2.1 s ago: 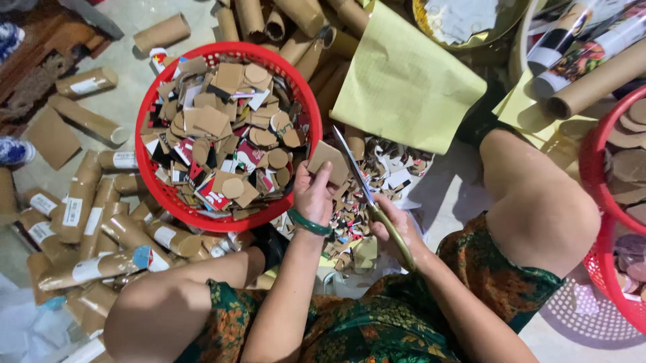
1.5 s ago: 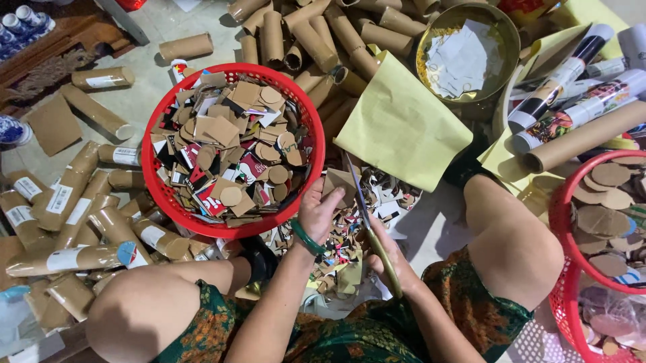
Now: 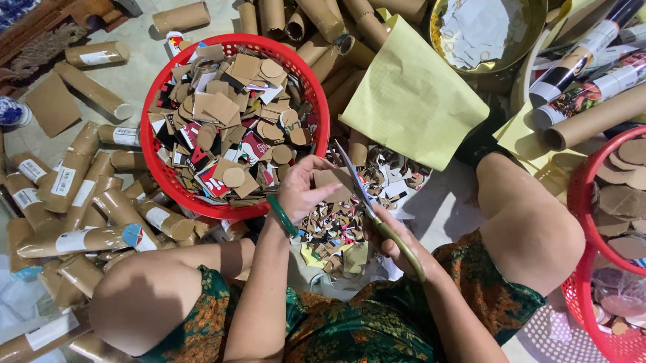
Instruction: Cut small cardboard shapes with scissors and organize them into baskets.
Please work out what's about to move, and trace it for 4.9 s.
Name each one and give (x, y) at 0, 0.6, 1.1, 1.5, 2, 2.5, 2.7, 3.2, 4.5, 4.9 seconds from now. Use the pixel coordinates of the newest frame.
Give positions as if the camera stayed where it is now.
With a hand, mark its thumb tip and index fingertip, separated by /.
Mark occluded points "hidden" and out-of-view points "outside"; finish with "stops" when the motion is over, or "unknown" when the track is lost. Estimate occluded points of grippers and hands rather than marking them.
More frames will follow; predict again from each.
scissors with brass-colored handles: (372, 215) (371, 213) (372, 210) (371, 210) (370, 212) (368, 212) (370, 208) (370, 211) (350, 211) (352, 207)
left hand: (338, 185)/(334, 168) (335, 177)/(333, 160) (337, 171)/(329, 146) (340, 174)/(332, 158) (335, 178)/(334, 164) (326, 173)/(321, 158) (337, 180)/(336, 166) (326, 169)/(323, 162) (251, 184)/(218, 173) (290, 178)/(276, 167)
right hand: (388, 247)/(361, 205) (384, 244)/(365, 200) (384, 242)/(371, 198) (380, 240)/(364, 200) (383, 246)/(366, 195) (374, 239)/(361, 209) (384, 239)/(366, 198) (371, 229)/(364, 207) (349, 218)/(348, 224) (350, 217)/(349, 216)

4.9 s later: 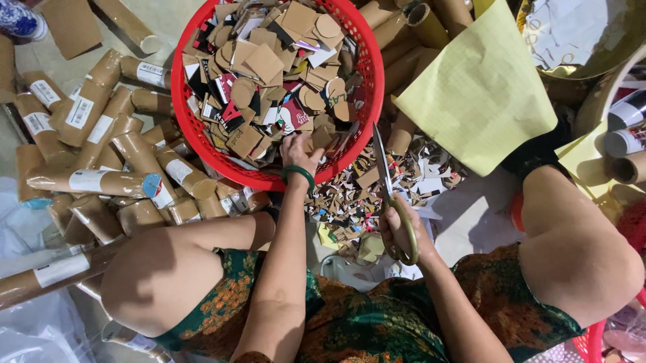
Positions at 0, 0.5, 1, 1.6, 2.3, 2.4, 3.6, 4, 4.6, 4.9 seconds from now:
scissors with brass-colored handles: (389, 197) (389, 197) (392, 198) (393, 195) (408, 188) (414, 190) (411, 196) (406, 196) (420, 194) (417, 197)
red printed card with grey back: hidden (330, 128) (329, 122) (336, 119) (371, 123) (384, 120) (338, 137) (345, 120) (396, 125) (395, 138)
left hand: (320, 151)/(307, 136) (316, 128)/(318, 121) (309, 118)/(307, 114) (320, 116)/(320, 117) (349, 123)/(351, 125) (360, 127)/(362, 127) (328, 136)/(320, 141) (339, 128)/(331, 125) (398, 157)/(392, 121) (393, 152)/(389, 131)
right hand: (386, 207)/(382, 205) (383, 207)/(381, 203) (383, 208)/(382, 200) (384, 207)/(384, 199) (407, 206)/(393, 186) (417, 206)/(394, 185) (409, 215)/(404, 185) (402, 224)/(400, 185) (427, 225)/(403, 186) (418, 230)/(416, 184)

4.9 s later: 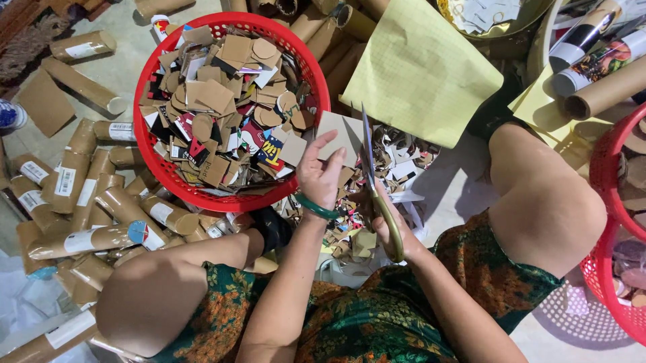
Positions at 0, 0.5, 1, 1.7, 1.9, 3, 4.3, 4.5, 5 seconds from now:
red printed card with grey back: (340, 138) (344, 141) (348, 145) (344, 151) (339, 148) (333, 153) stops
left hand: (342, 151)/(333, 133) (347, 154)/(337, 136) (348, 159)/(345, 141) (337, 156)/(326, 127) (328, 149)/(312, 129) (326, 149)/(323, 133) (346, 156)/(339, 148) (336, 153)/(331, 143) (335, 155)/(332, 136)
right hand: (376, 220)/(373, 176) (381, 219)/(371, 172) (391, 217)/(374, 175) (390, 223)/(371, 180) (389, 221)/(369, 182) (388, 219)/(365, 182) (384, 222)/(365, 175) (380, 217)/(357, 184) (382, 221)/(356, 178)

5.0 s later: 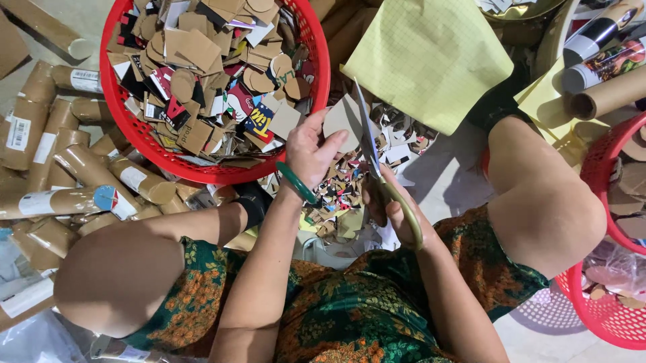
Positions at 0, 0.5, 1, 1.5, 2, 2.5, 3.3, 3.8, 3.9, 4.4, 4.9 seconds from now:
scissors with brass-colored handles: (380, 177) (379, 177) (376, 177) (376, 180) (379, 185) (394, 173) (376, 181) (392, 173) (391, 173) (391, 178) (391, 181)
red printed card with grey back: (345, 124) (347, 130) (341, 133) (339, 140) (333, 142) (302, 125) (250, 85) stops
grey cardboard piece: (285, 120) (285, 120) (285, 120) (285, 120) hidden hidden (294, 127) (340, 120) (351, 127) (353, 131) (353, 138)
left hand: (345, 131)/(343, 110) (343, 135)/(339, 111) (337, 132)/(337, 114) (337, 134)/(338, 123) (332, 130)/(325, 124) (293, 107)/(291, 106) (297, 137)/(275, 115) (328, 114)/(333, 111) (340, 119)/(343, 112) (344, 123)/(347, 113) (347, 128)/(346, 113)
right hand: (397, 211)/(365, 159) (398, 210)/(373, 161) (391, 210)/(371, 159) (396, 217)/(370, 164) (397, 212)/(364, 176) (408, 192)/(381, 168) (381, 202)/(371, 168) (399, 205)/(387, 159) (395, 207)/(395, 158) (401, 213)/(381, 167) (410, 220)/(383, 163)

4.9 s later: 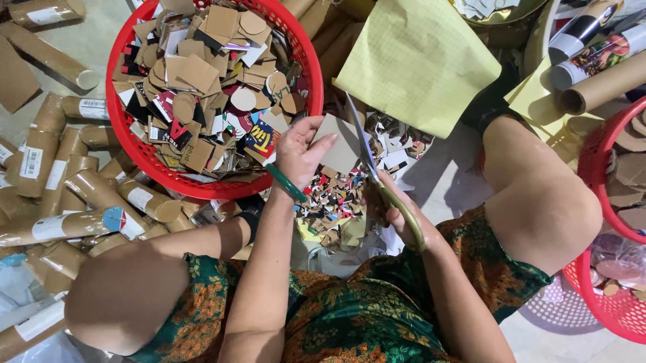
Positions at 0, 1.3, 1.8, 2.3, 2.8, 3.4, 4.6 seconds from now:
grey cardboard piece: (339, 144) (327, 157) (334, 143) (324, 144) (323, 152) (336, 137) (335, 142)
left hand: (334, 136)/(332, 121) (332, 143)/(322, 134) (325, 140)/(319, 124) (315, 131)/(313, 123) (320, 137)/(321, 128) (344, 145)/(339, 133) (330, 147)/(329, 127)
right hand: (395, 218)/(370, 167) (386, 223)/(363, 177) (390, 220)/(368, 169) (388, 218)/(360, 177) (388, 218)/(358, 183) (385, 216)/(372, 169) (386, 220)/(365, 169)

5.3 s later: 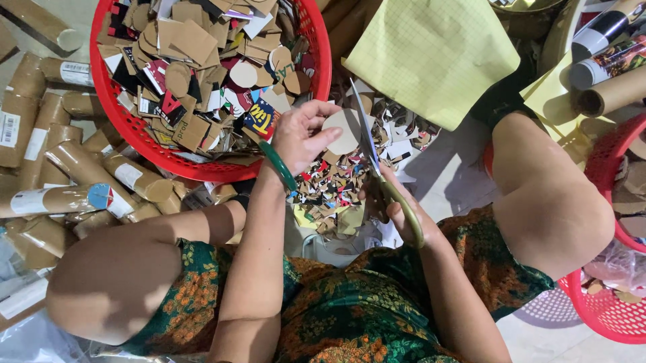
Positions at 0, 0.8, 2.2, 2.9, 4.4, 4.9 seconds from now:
scissors with brass-colored handles: (380, 176) (379, 180) (377, 173) (371, 179) (391, 195) (400, 202)
grey cardboard piece: (342, 131) (335, 134) hidden (249, 121) stops
grey cardboard square: (277, 102) (277, 102) (277, 102) (284, 117) (520, 243) (497, 225)
left hand: (338, 132)/(340, 113) (333, 125)/(333, 112) (267, 118)/(261, 106) (301, 134)/(281, 101) (354, 140)/(357, 127) (351, 140)/(354, 129)
right hand: (397, 209)/(374, 160) (397, 208)/(365, 168) (379, 184)/(370, 185) (370, 194)/(370, 174) (384, 211)/(383, 176) (395, 220)/(387, 180)

